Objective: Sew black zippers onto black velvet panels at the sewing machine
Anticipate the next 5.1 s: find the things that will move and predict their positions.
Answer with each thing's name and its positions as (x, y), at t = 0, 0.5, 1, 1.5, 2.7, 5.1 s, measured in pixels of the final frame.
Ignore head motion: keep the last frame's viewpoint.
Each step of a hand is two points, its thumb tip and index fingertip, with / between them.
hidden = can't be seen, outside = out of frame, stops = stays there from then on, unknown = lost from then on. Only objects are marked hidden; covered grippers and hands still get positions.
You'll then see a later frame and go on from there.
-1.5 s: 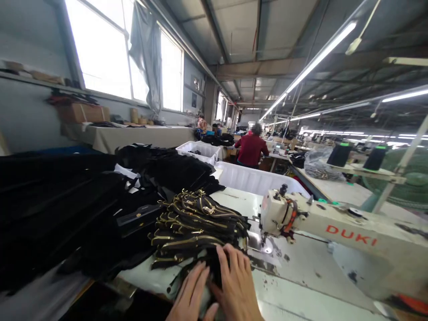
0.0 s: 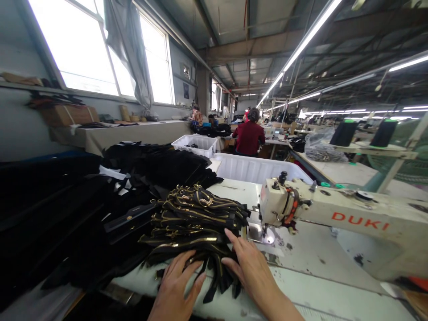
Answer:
small bunch of black zippers with gold teeth: (214, 271) (203, 279) (216, 278) (189, 278) stops
single black zipper with gold teeth: hidden hidden hidden (222, 258) (227, 253) (225, 271)
left hand: (201, 273)/(202, 261) (211, 274)/(215, 269) (215, 278)/(220, 260) (205, 265)/(213, 268) (209, 268)/(208, 289) (211, 272)/(205, 283)
right hand: (227, 260)/(223, 233) (220, 250)/(211, 235) (233, 256)/(228, 249) (219, 291)/(212, 277) (245, 270)/(243, 255) (228, 303)/(231, 288)

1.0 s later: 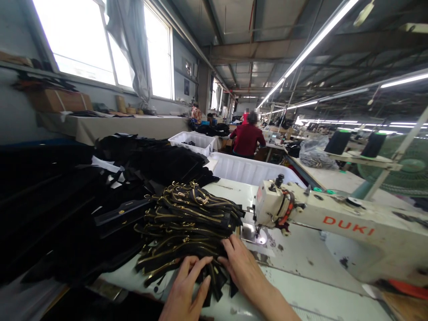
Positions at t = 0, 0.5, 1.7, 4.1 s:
small bunch of black zippers with gold teeth: (213, 275) (186, 274) stops
single black zipper with gold teeth: hidden (215, 256) (219, 252) (217, 270)
left hand: (207, 276)/(212, 259) (198, 263)/(205, 266) (201, 266)/(199, 287) (203, 270)/(196, 281)
right hand: (225, 255)/(221, 248) (210, 289)/(204, 275) (237, 269)/(235, 254) (218, 301)/(221, 286)

